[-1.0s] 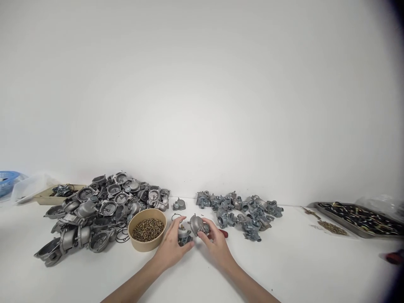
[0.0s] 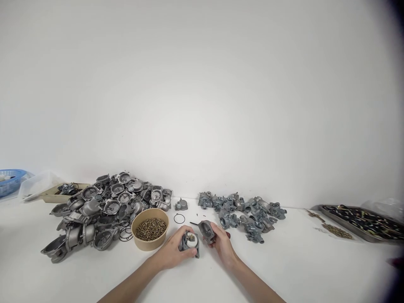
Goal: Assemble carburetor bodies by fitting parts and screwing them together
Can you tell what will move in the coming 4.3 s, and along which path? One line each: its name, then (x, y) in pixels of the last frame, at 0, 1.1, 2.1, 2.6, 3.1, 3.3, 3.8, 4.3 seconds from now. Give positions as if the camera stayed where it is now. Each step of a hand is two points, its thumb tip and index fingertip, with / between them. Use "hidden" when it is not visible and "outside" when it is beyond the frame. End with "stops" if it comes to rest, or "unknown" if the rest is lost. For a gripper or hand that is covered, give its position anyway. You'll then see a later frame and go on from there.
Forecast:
metal float bowl cover: (206, 231) (199, 230) (198, 231) (195, 232) (193, 238) (194, 237) (195, 239) (196, 240)
right hand: (211, 222)/(205, 227) (204, 234)/(196, 223) (196, 239)/(195, 227) (195, 240)/(194, 233) (198, 246)/(194, 244) (199, 248)/(195, 245) (200, 242)/(198, 228) (198, 245)/(197, 229)

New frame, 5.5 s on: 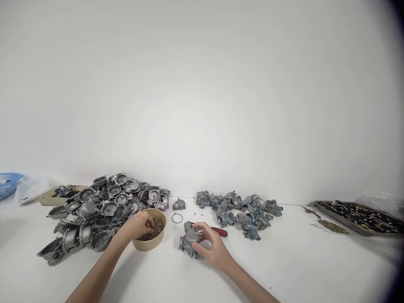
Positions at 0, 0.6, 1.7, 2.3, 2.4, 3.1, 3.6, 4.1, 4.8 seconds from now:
grey carburetor body: (189, 245) (188, 247) (190, 249) (190, 249) (190, 249) (190, 249) (190, 249) (190, 249) (194, 252)
small brass screw: hidden hidden hidden (198, 238) (200, 234) (197, 228) (197, 231) (198, 230) (203, 232)
small brass screw: hidden hidden hidden (193, 238) (189, 239) (186, 246) (188, 246) (187, 245) (186, 242)
left hand: (151, 229)/(153, 231) (149, 227)/(151, 231) (193, 230)/(193, 238) (193, 236)/(193, 239) (189, 237)/(190, 240) (183, 242)/(186, 247) (184, 241)/(189, 247) (185, 241)/(189, 247) (183, 239)/(187, 244)
right hand: (194, 242)/(193, 228) (193, 242)/(193, 228) (197, 246)/(192, 243) (202, 242)/(197, 241) (205, 236)/(200, 234) (203, 228)/(199, 230) (201, 228)/(198, 232) (201, 229)/(199, 233) (205, 232)/(203, 236)

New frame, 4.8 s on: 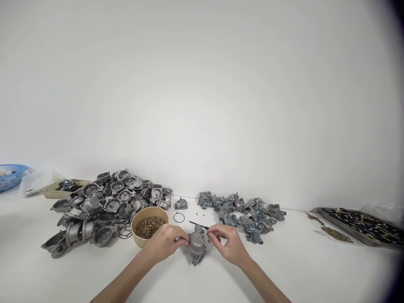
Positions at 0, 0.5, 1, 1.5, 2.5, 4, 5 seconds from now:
red-handled screwdriver: (203, 226) (203, 226) (203, 226) (203, 226) (212, 228) (210, 212) (208, 214)
small brass screw: (207, 233) (206, 240) (205, 242) (205, 245) hidden hidden hidden
left hand: (187, 238)/(190, 244) (185, 238)/(190, 243) (185, 238)/(189, 244) (185, 239)/(190, 238) (194, 261)/(194, 230) (194, 260)/(197, 233) (196, 265)/(197, 234)
right hand: (209, 233)/(206, 237) (208, 239)/(206, 246) (206, 242)/(208, 248) (206, 245)/(206, 250) (217, 230)/(212, 227) (208, 207)/(199, 203) (211, 207)/(206, 204)

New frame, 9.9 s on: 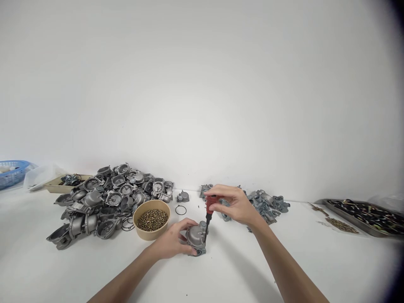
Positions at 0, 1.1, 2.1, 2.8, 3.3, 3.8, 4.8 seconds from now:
red-handled screwdriver: (209, 214) (210, 214) (197, 209) (196, 210) (194, 211) stops
right hand: (210, 206)/(204, 196) (207, 207)/(206, 198) (201, 198)/(197, 188) (200, 200)/(195, 191) (200, 199)/(193, 187) (197, 201)/(194, 193) (195, 204)/(192, 193)

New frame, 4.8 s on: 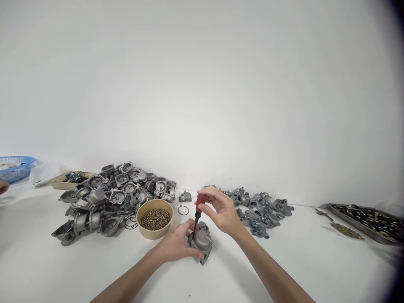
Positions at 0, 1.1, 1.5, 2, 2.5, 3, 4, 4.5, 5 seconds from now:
red-handled screwdriver: (198, 212) (198, 213) (198, 213) (198, 212) (200, 213) (198, 212) (223, 209) (219, 214) (218, 214)
right hand: (201, 205)/(198, 194) (201, 209)/(196, 195) (198, 211)/(197, 194) (203, 208)/(199, 194) (209, 205)/(200, 194) (203, 205)/(195, 192) (229, 199)/(224, 188) (224, 203)/(217, 194) (224, 200)/(213, 191)

